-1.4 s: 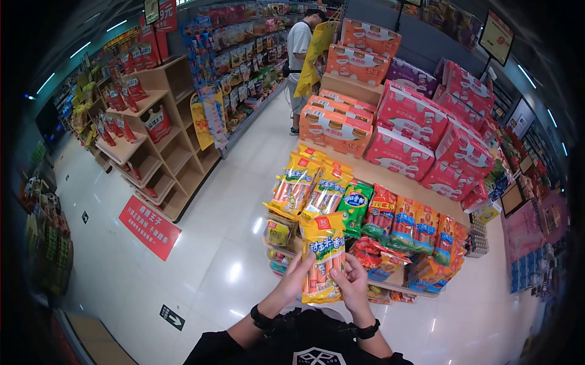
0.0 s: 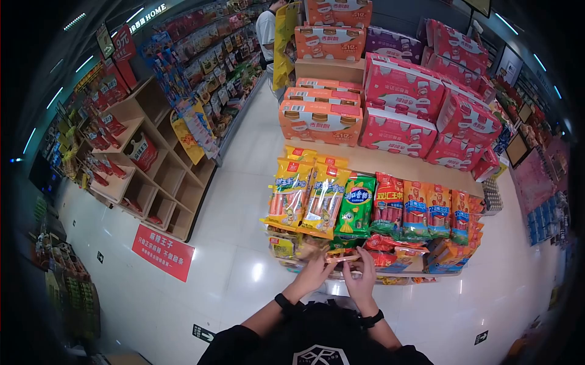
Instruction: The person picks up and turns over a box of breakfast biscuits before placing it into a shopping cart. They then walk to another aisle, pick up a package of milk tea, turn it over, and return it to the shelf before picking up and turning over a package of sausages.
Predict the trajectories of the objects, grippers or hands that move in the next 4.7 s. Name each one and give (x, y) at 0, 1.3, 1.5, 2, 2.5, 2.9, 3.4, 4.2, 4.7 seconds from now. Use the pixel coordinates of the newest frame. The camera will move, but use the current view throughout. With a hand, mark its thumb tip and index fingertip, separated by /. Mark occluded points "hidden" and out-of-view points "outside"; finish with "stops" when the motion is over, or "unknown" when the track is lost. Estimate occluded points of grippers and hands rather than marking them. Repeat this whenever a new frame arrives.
yellow corn sausage pack: (324, 199) (324, 199) (328, 193) (349, 214) (344, 218) (348, 215) (323, 207) (344, 211) (345, 212)
left hand: (333, 264)/(330, 248) (317, 234)/(323, 236) (319, 232)/(326, 238) (347, 255)/(350, 257) (332, 234)/(337, 227) (340, 239)/(339, 230) (328, 223)/(329, 212) (336, 223)/(334, 206) (336, 221)/(331, 203)
right hand: (347, 264)/(356, 251) (340, 235)/(342, 220) (340, 241)/(340, 223) (357, 229)/(351, 220) (354, 244)/(351, 222) (353, 234)/(351, 219) (345, 240)/(346, 222) (349, 232)/(368, 200) (357, 226)/(365, 200)

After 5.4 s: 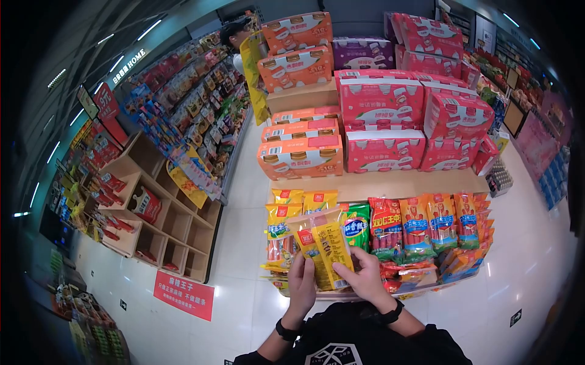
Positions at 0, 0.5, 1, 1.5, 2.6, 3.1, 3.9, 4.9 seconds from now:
yellow corn sausage pack: (325, 249) (321, 243) (323, 233) (327, 236) (320, 223) (321, 228) stops
left hand: (311, 259)/(315, 249) (343, 274)/(315, 240) (314, 259)/(312, 235) (322, 261)/(315, 240) (339, 274)/(330, 251) (350, 292)/(346, 273) (377, 334)/(377, 320) (418, 361)/(421, 353)
right hand: (333, 266)/(337, 256) (338, 262)/(336, 245) (333, 263)/(340, 236) (329, 253)/(330, 239) (331, 252)/(335, 229) (348, 274)/(348, 260) (376, 326)/(374, 311) (421, 352)/(417, 340)

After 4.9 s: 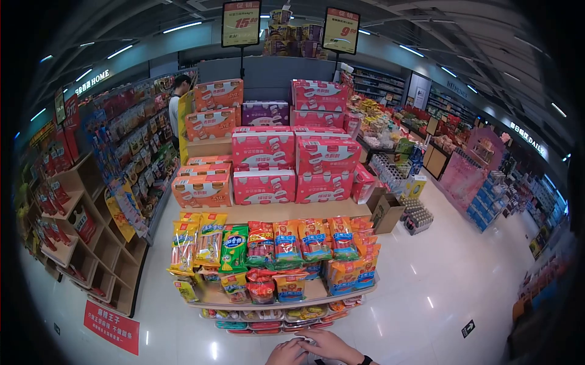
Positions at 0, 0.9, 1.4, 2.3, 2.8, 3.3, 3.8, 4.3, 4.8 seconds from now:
orange and blue lion sausage pack: (344, 276) (344, 276) (344, 277) (398, 291) (406, 293) (411, 296) (410, 285) (405, 284) (400, 295)
left hand: (308, 356)/(308, 347) (375, 311)/(369, 296) (353, 283)/(333, 276) (400, 291)/(393, 288) (409, 303)/(404, 295) (414, 302)/(408, 297) (418, 302)/(410, 290) (410, 296)/(393, 284) (405, 303)/(391, 293)
right hand: (303, 343)/(297, 333) (404, 300)/(401, 292) (402, 296)/(398, 289) (410, 297)/(400, 293) (416, 289)/(404, 285) (426, 294)/(402, 294) (418, 289)/(410, 275) (424, 287)/(414, 274) (429, 300)/(418, 292)

